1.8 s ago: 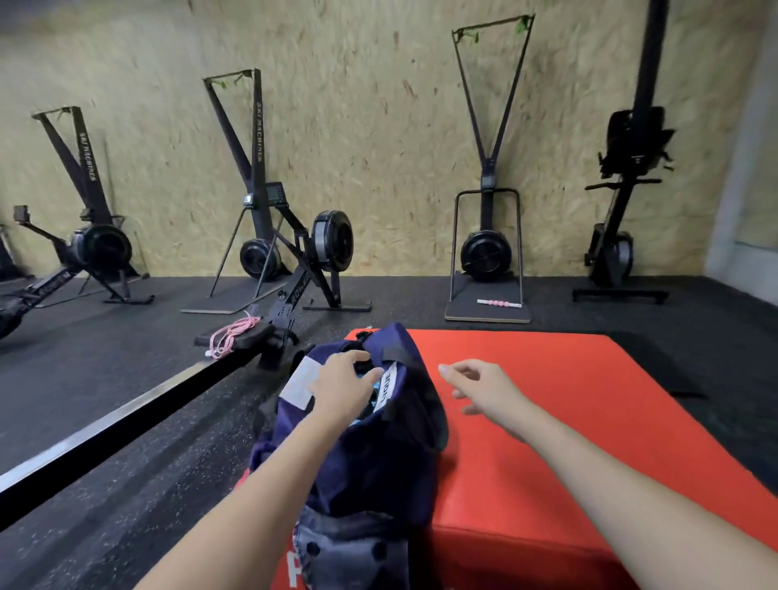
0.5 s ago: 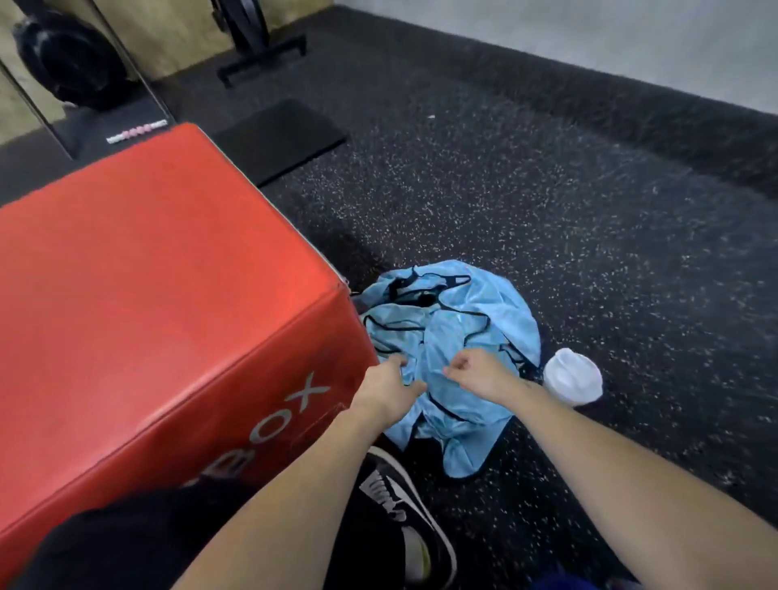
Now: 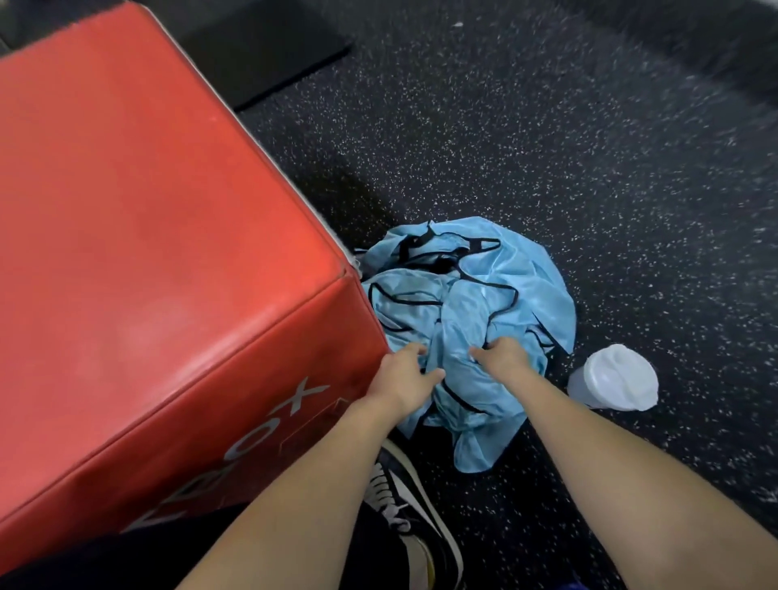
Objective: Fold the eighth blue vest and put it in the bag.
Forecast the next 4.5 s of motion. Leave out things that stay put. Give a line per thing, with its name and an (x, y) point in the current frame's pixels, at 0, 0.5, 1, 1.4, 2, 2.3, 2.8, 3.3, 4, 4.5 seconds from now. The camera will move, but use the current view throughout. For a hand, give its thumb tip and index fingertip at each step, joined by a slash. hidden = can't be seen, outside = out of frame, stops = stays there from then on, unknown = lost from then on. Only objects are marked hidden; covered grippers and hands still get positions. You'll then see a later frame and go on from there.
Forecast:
light blue vest with black trim: (474, 359) (497, 389) hidden hidden hidden hidden hidden hidden hidden outside
left hand: (443, 368)/(423, 349) (475, 344)/(449, 309) unknown
right hand: (473, 353)/(491, 363) (498, 314)/(510, 323) unknown

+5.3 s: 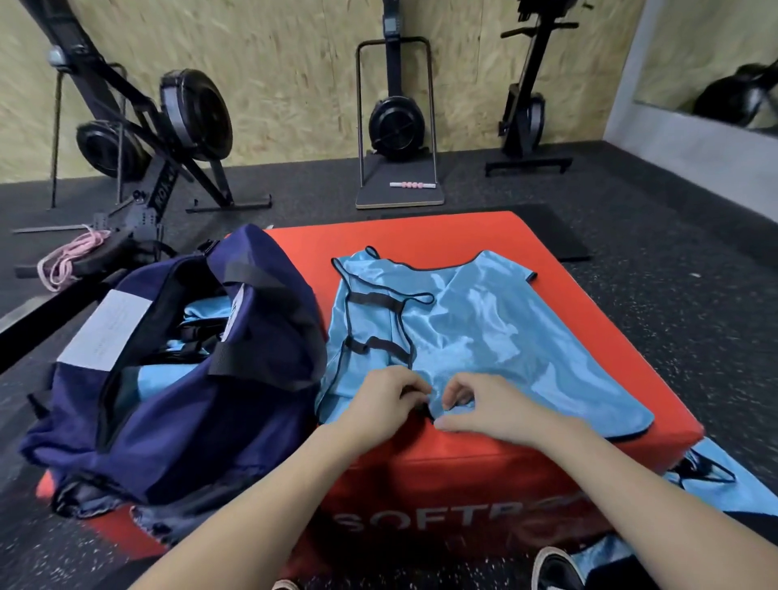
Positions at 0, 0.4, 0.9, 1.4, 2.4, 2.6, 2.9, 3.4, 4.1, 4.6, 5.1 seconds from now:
light blue vest with black trim: (468, 341) (467, 345) (465, 338) (461, 332) (455, 244) (465, 215) (441, 315) (446, 325) (445, 329) (449, 327) (444, 331)
left hand: (419, 396)/(428, 394) (419, 406)/(433, 387) (431, 384)/(436, 388) (416, 352)/(415, 359) (381, 73)/(384, 74) (380, 24)/(379, 37) (360, 259)/(351, 266) (410, 398)/(413, 390) (424, 357)/(428, 361) (465, 389)/(453, 374) (399, 360)/(402, 358)
right hand: (434, 427)/(449, 408) (434, 416)/(444, 415) (436, 399)/(447, 392) (453, 367)/(450, 360) (644, 144)/(623, 146) (689, 45)/(669, 51) (562, 270)/(553, 268) (468, 412)/(469, 402) (460, 372)/(470, 370) (463, 383)/(469, 381) (517, 355)/(524, 358)

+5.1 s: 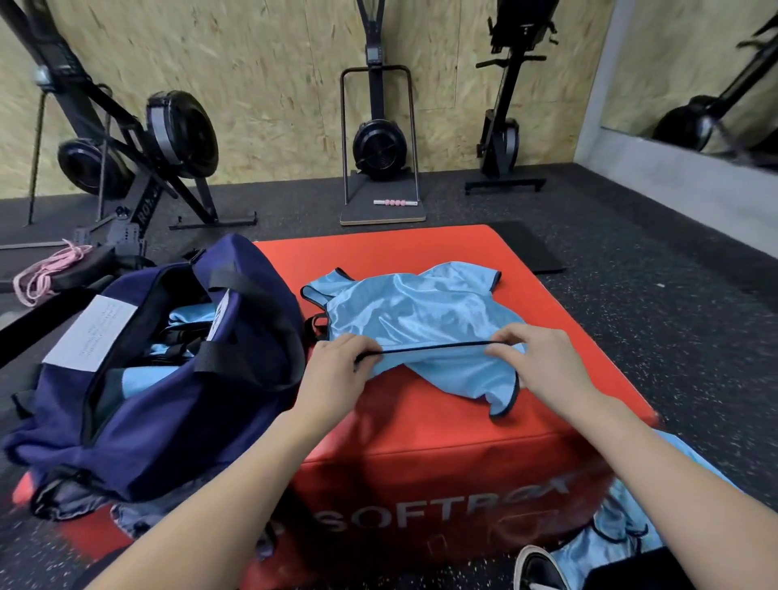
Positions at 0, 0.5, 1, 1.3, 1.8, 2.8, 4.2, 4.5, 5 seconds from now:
light blue vest with black trim: (419, 328) (427, 340) (423, 332) (432, 332) (435, 337) (426, 357) stops
left hand: (377, 356)/(380, 354) (366, 385)/(365, 373) (450, 371)/(443, 364) (395, 351)/(402, 346) (347, 371)/(358, 375) (375, 401)/(368, 400) (318, 384)/(340, 391) (323, 441)/(354, 439) (360, 464)/(351, 440)
right hand: (485, 348)/(492, 350) (501, 347)/(514, 357) (463, 373)/(476, 379) (501, 372)/(504, 373) (544, 364)/(552, 371) (485, 384)/(492, 387) (548, 364)/(530, 368) (544, 418)/(531, 421) (526, 423)/(531, 428)

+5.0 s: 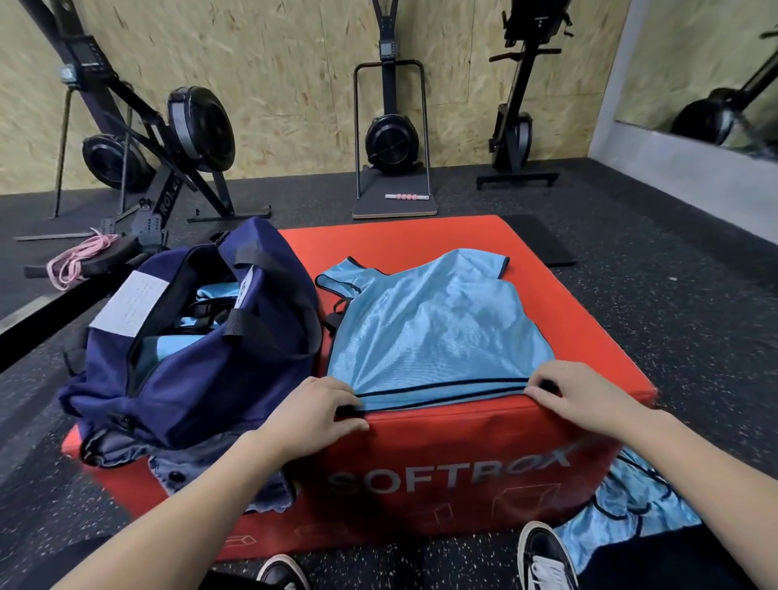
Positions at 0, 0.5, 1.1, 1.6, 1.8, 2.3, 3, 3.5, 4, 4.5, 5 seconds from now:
light blue vest with black trim: (435, 335) (442, 313) (488, 135) (464, 200) (453, 239) (431, 319) (425, 140) (433, 191) (460, 347) (460, 365) (462, 358)
left hand: (373, 424)/(364, 406) (337, 344)/(344, 345) outside outside outside (329, 215)/(337, 212) (302, 12)/(307, 7) (286, 201)/(293, 192) (316, 264)/(317, 267) (354, 292)/(360, 284) (359, 282)/(366, 279)
right hand: (529, 393)/(533, 397) (559, 349)/(563, 349) outside outside outside (527, 215)/(523, 211) (554, 28)/(558, 23) (579, 191)/(583, 183) (595, 269)/(589, 265) (554, 308)/(547, 301) (549, 294)/(553, 291)

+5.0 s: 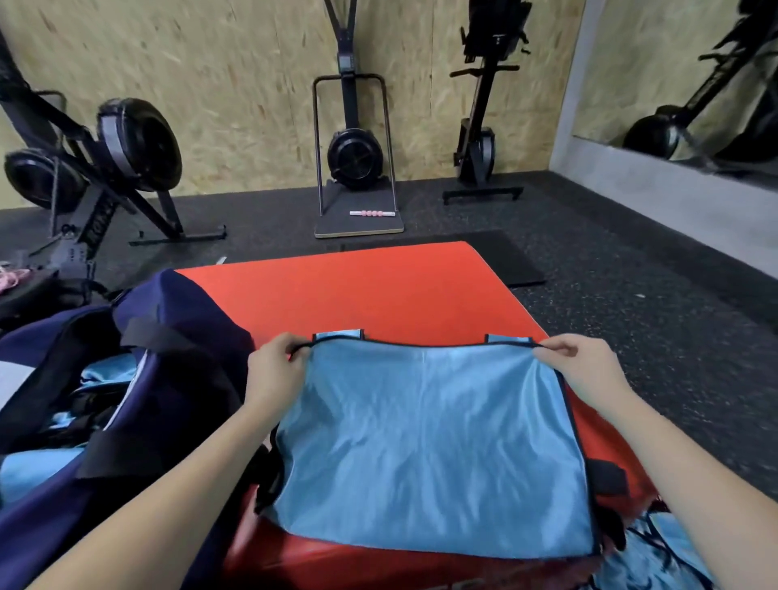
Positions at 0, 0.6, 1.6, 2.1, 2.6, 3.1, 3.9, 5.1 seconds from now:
light blue vest with black trim: (432, 444) (432, 431) (425, 426) (425, 436) (433, 375) (397, 390) (380, 422) (382, 420)
left hand: (301, 348)/(310, 342) (306, 340)/(307, 332) (339, 444)/(319, 405) (327, 513)/(295, 498) (342, 364)/(321, 357) (311, 404)/(306, 381) (295, 571)/(302, 508) (292, 366)/(291, 356)
right hand: (532, 355)/(536, 351) (525, 339)/(531, 338) (485, 449)/(507, 401) (554, 542)/(566, 512) (480, 469)/(490, 469) (322, 476)/(332, 484) (480, 544)/(482, 496) (433, 347)/(434, 342)

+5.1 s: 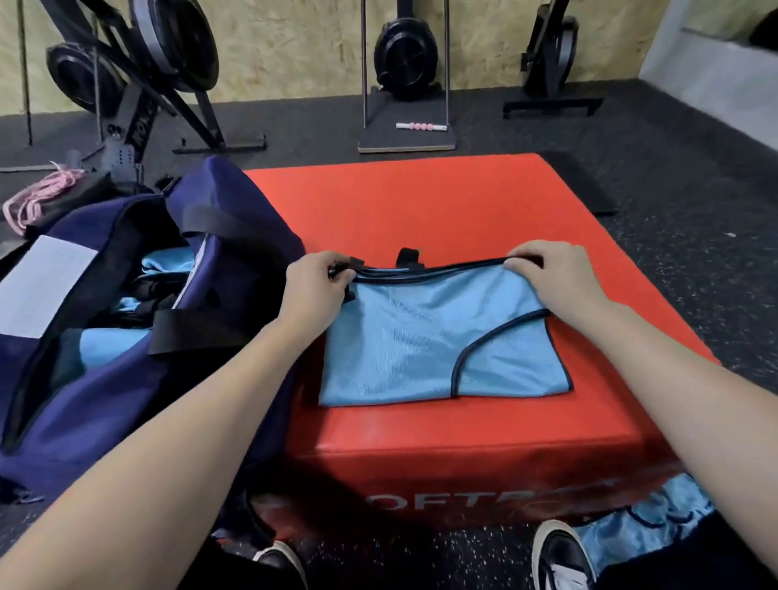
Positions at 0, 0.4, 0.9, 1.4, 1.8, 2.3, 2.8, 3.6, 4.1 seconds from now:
light blue vest with black trim: (440, 335) (426, 335) (426, 335) (423, 335) (423, 333) (440, 336) (448, 351) (459, 365) (476, 402)
left hand: (349, 271)/(347, 261) (375, 312)/(351, 282) (372, 305)/(361, 270) (362, 276)/(346, 278) (369, 283)/(358, 278) (395, 291)/(371, 284) (499, 313)/(478, 277) (403, 463)/(396, 437) (384, 397)/(386, 399)
right hand: (505, 262)/(505, 257) (461, 328)/(472, 308) (465, 352)/(467, 319) (464, 347)/(464, 316) (460, 342)/(461, 318) (485, 287)/(481, 287) (515, 386)/(525, 376) (537, 454)/(528, 429) (565, 410)/(589, 406)

